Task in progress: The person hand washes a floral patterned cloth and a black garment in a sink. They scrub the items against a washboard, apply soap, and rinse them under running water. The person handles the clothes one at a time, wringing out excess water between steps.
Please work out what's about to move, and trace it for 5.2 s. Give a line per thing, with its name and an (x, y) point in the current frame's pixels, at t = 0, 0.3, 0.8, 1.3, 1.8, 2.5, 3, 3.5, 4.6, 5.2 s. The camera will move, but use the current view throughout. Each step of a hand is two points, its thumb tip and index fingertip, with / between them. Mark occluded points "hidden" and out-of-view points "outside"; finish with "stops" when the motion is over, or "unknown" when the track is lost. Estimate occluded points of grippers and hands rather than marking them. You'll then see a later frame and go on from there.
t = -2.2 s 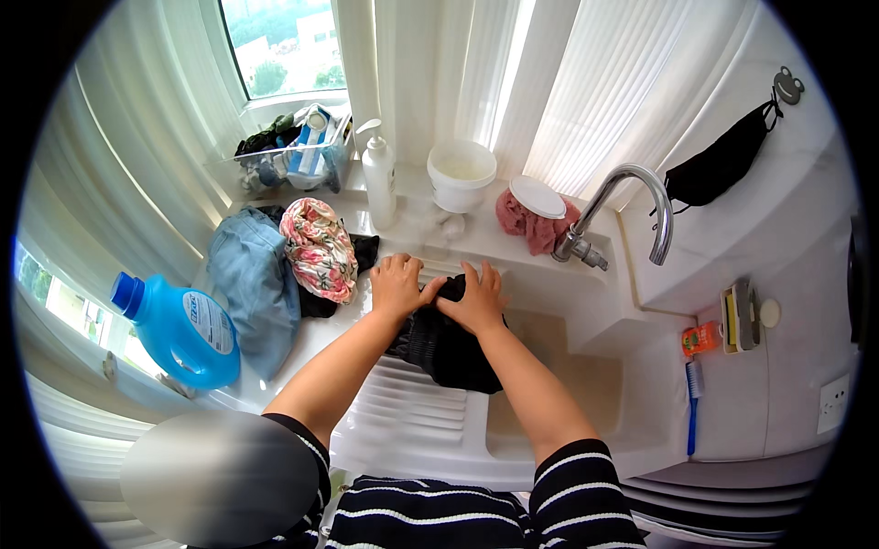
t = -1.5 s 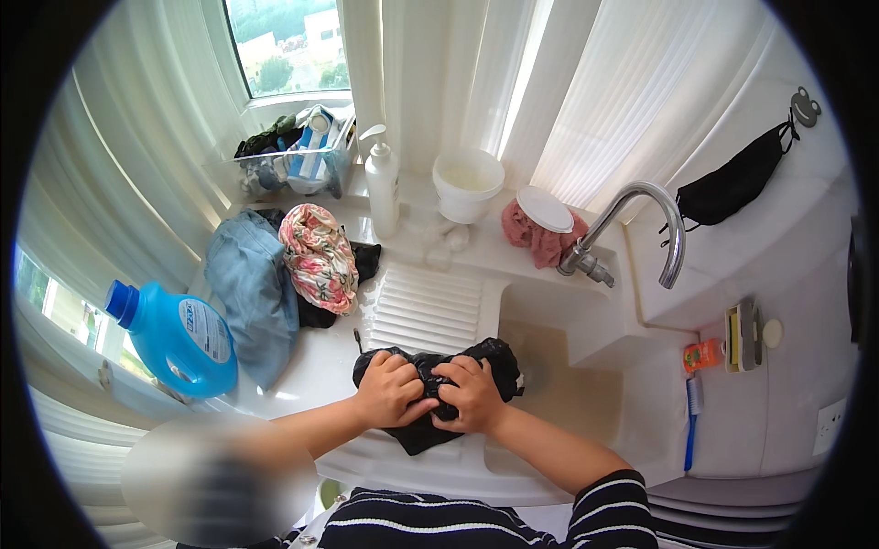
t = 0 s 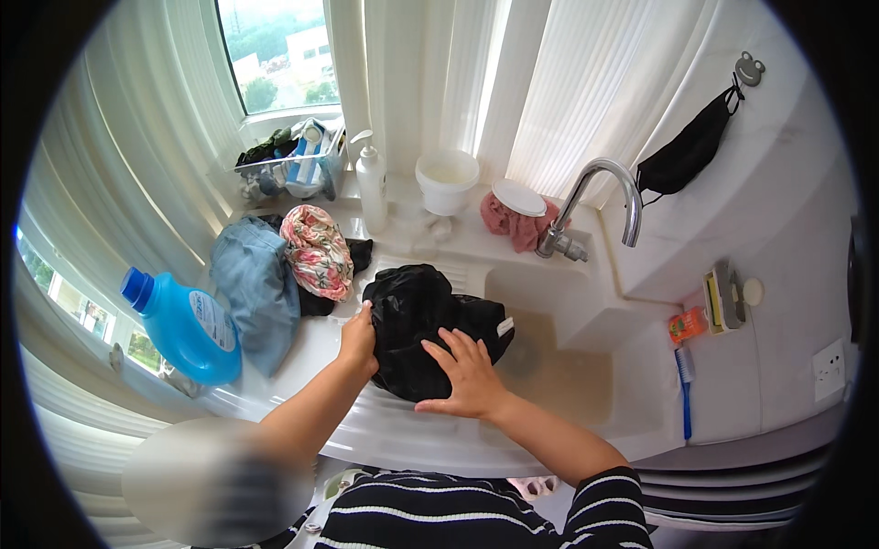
wet black garment: (423, 329) (426, 342) (432, 320) (419, 347) (432, 343) (428, 346) (426, 353) (428, 357) (428, 354) (430, 362)
left hand: (366, 299)/(390, 304) (392, 375)/(416, 376) (409, 370)/(396, 342) (402, 283)/(381, 263) (410, 308)/(398, 301) (404, 274)/(390, 273) (402, 318)/(382, 301) (414, 324)/(409, 292) (418, 274)/(411, 264) (412, 286)/(409, 291)
right hand: (425, 397)/(430, 343) (470, 322)/(466, 319) (479, 265)/(474, 250) (449, 328)/(433, 329) (448, 176)/(441, 173) (442, 228)/(440, 221) (440, 290)/(430, 283) (432, 305)/(429, 295) (427, 280)/(441, 262) (453, 291)/(470, 288)

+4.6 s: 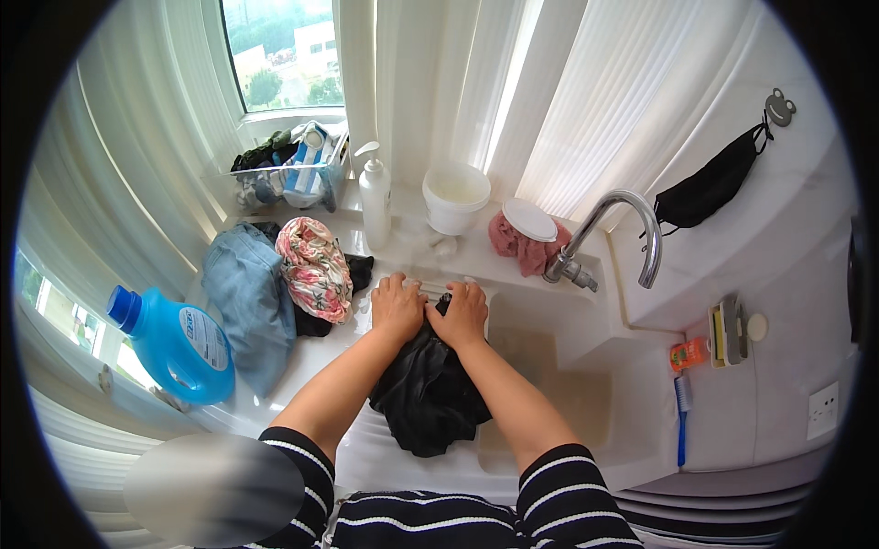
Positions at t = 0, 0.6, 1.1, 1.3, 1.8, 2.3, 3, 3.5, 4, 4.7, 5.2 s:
wet black garment: (430, 379) (431, 387) (427, 422) (425, 386) (425, 362) (429, 368) (429, 391) (427, 395) (424, 399) (420, 381) (437, 363)
left hand: (423, 297)/(416, 286) (416, 310)/(413, 314) (433, 374)/(430, 361) (428, 300)/(419, 302) (428, 293)/(423, 281) (436, 293)/(425, 289) (424, 364)/(419, 345) (429, 368)/(422, 357) (422, 371)/(419, 350) (424, 312)/(415, 311) (429, 363)/(419, 323)
right hand: (432, 303)/(447, 285) (458, 317)/(475, 312) (427, 385)/(427, 368) (432, 312)/(439, 307) (433, 301)/(443, 294) (443, 299)/(457, 300) (437, 373)/(440, 360) (435, 378)/(441, 368) (431, 381)/(434, 372) (431, 315)/(441, 316) (488, 372)/(495, 352)

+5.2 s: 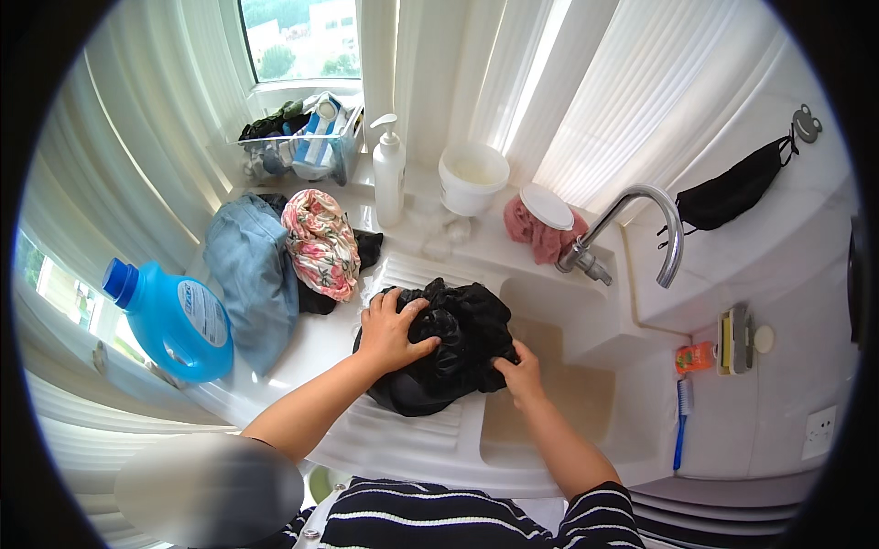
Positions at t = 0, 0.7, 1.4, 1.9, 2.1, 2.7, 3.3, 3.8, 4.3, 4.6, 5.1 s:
wet black garment: (439, 346) (420, 351) (415, 395) (415, 368) (421, 326) (432, 332) (419, 357) (424, 342) (427, 341) (430, 329) (426, 341)
left hand: (432, 345)/(423, 302) (424, 381)/(410, 312) (435, 354)/(408, 357) (436, 381)/(422, 336) (443, 296)/(422, 279) (448, 310)/(429, 289) (437, 328)/(415, 322) (439, 322)/(425, 300) (441, 324)/(424, 304) (444, 296)/(418, 295) (440, 313)/(414, 311)
right hand: (492, 357)/(499, 337) (439, 376)/(437, 325) (433, 370)/(431, 354) (436, 395)/(437, 351) (440, 306)/(443, 283) (438, 331)/(450, 300) (431, 350)/(439, 326) (438, 341)/(443, 309) (441, 343)/(444, 311) (448, 316)/(448, 291) (446, 334)/(445, 306)

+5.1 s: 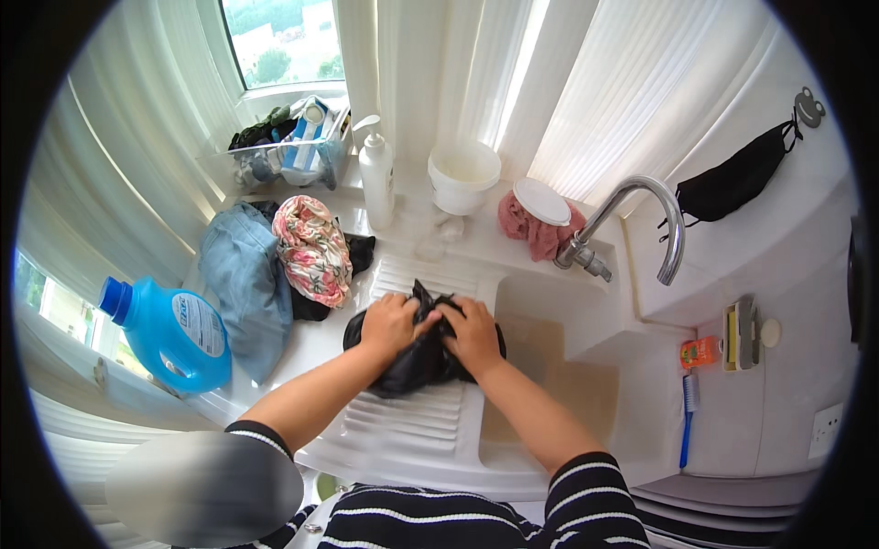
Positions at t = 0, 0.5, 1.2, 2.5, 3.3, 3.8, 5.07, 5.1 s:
wet black garment: (423, 344) (416, 349) (424, 305) (411, 401) (425, 310) (422, 314) (411, 321) (410, 342)
left hand: (436, 315)/(410, 314) (430, 323)/(405, 323) (434, 275)/(412, 270) (422, 392)/(399, 380) (434, 270)/(412, 273) (434, 277)/(411, 276) (422, 304)/(400, 299) (418, 322)/(397, 315)
right hand: (443, 336)/(441, 308) (435, 344)/(432, 315) (442, 293)/(444, 268) (430, 401)/(423, 378) (445, 287)/(448, 272) (442, 292)/(445, 276) (430, 322)/(429, 297) (427, 337)/(424, 311)

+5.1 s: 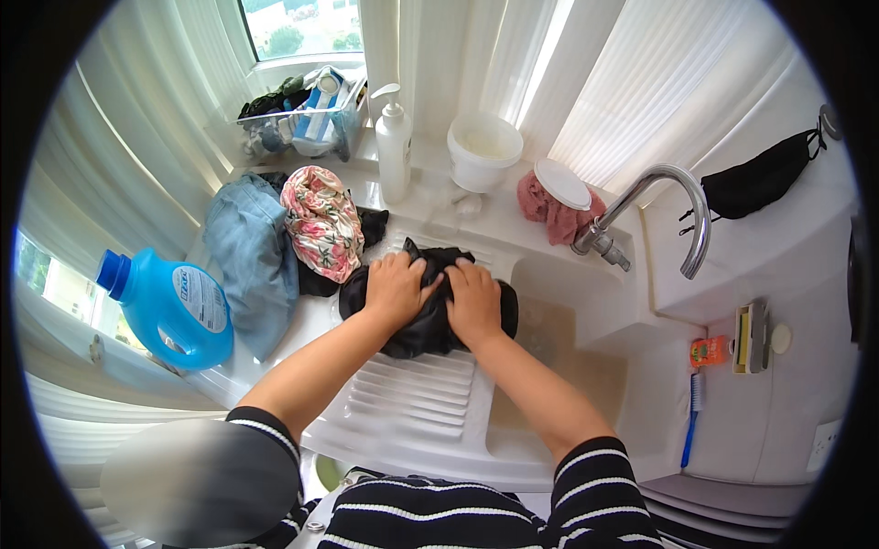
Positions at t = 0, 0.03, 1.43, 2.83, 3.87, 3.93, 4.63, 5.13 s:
wet black garment: (429, 302) (426, 323) (418, 381) (445, 272) (433, 311) (440, 285) (448, 286) (430, 337)
left hand: (441, 284)/(419, 278) (437, 303)/(415, 295) (425, 375)/(408, 355) (454, 241)/(434, 232) (446, 286)/(424, 277) (454, 250)/(431, 245) (462, 248)/(439, 243) (398, 420)/(400, 389)
right hand: (448, 303)/(450, 278) (444, 319)/(443, 292) (439, 382)/(432, 355) (469, 260)/(474, 233) (456, 300)/(460, 278) (467, 266)/(473, 247) (474, 264)/(483, 250) (456, 417)/(446, 392)

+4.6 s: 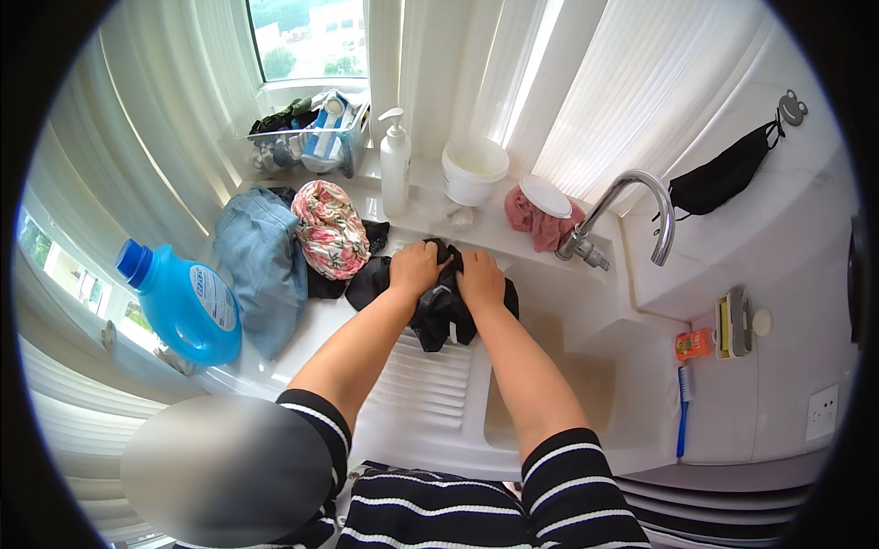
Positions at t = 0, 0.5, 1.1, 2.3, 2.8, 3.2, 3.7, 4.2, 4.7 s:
wet black garment: (435, 294) (423, 335) (421, 341) (426, 313) (432, 329) (422, 378) (428, 326) (422, 364) (425, 335)
left hand: (447, 258)/(426, 254) (396, 413)/(397, 384) (396, 344)/(365, 281) (433, 292)/(415, 285) (435, 328)/(421, 299) (430, 395)/(414, 365) (412, 344)/(394, 311) (426, 386)/(416, 343) (429, 353)/(415, 321)
right hand: (458, 272)/(466, 259) (451, 410)/(440, 386) (440, 381)/(464, 323) (434, 324)/(438, 283) (431, 344)/(442, 306) (431, 392)/(427, 364) (443, 387)/(464, 326) (422, 422)/(445, 364) (419, 388)/(442, 317)

